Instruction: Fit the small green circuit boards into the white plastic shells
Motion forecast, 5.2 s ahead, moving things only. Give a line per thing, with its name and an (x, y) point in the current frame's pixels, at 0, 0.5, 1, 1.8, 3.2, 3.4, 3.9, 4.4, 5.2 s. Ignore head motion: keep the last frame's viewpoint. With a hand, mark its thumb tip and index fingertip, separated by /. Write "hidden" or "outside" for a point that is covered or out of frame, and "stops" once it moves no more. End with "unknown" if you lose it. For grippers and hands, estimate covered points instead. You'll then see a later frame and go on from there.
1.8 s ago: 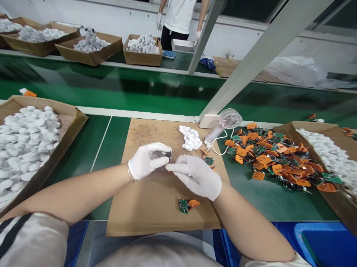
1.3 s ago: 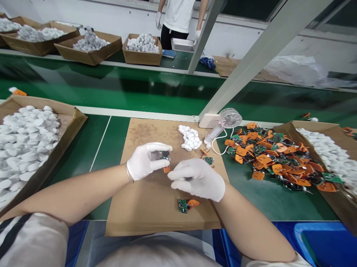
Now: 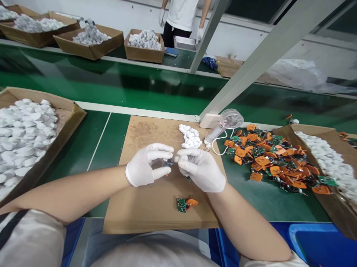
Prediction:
green circuit board with orange piece: (168, 163) (169, 167) (168, 174) (171, 177) (170, 176) (167, 177) (173, 178) (169, 176) (178, 183)
white plastic shell: hidden hidden (173, 170) (173, 171) (175, 175) (172, 177) (171, 180) (172, 180) (171, 183)
left hand: (170, 166)/(172, 156) (173, 173)/(174, 160) (174, 179)/(173, 165) (180, 172)/(175, 164) (173, 182)/(177, 164) (173, 176)/(175, 171) (175, 179)/(171, 179) (179, 175)/(170, 171) unknown
right hand: (181, 162)/(179, 153) (177, 168)/(178, 165) (173, 174)/(177, 160) (172, 173)/(179, 157) (172, 183)/(171, 162) (168, 187)/(167, 174) (162, 193)/(169, 180) (164, 185)/(169, 174) (179, 184)/(182, 172)

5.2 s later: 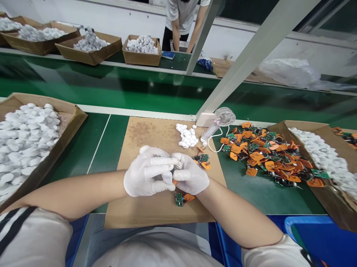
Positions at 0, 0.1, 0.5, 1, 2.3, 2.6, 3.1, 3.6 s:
green circuit board with orange piece: (173, 177) (173, 178) (171, 176) (173, 176) (169, 177) (166, 177) (171, 180) (169, 174)
right hand: (173, 177)/(178, 167) (171, 176)/(179, 167) (168, 174)/(181, 167) (171, 171)/(181, 168) (157, 189)/(163, 183) (160, 190)/(167, 182) (175, 173)/(167, 172) (165, 170)/(168, 168)

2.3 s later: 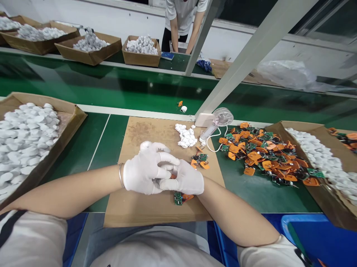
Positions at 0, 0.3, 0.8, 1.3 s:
white plastic shell: (165, 180) (165, 180) (167, 170) (166, 169)
left hand: (166, 180)/(163, 178) (167, 179)/(166, 175) (168, 176)/(175, 164) (173, 169)/(173, 164)
right hand: (156, 188)/(162, 182) (159, 189)/(166, 181) (174, 171)/(167, 171) (164, 169)/(167, 167)

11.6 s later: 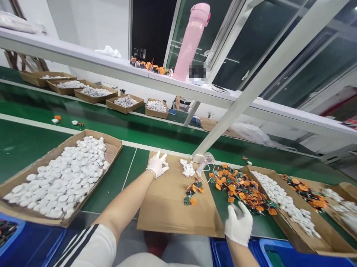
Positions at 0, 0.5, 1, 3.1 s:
left hand: (167, 166)/(165, 155) (165, 161)/(160, 152) (117, 144)/(109, 137) (98, 141)/(93, 139)
right hand: (227, 202)/(234, 200) (208, 176)/(219, 176) (211, 173)/(217, 171) (211, 175)/(213, 173)

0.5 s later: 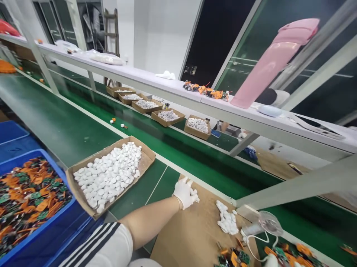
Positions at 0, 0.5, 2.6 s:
left hand: (196, 194)/(192, 180) (151, 157)/(146, 147) (137, 148)/(134, 145)
right hand: (264, 254)/outside (271, 253)/(285, 256) (269, 255)/(274, 252)

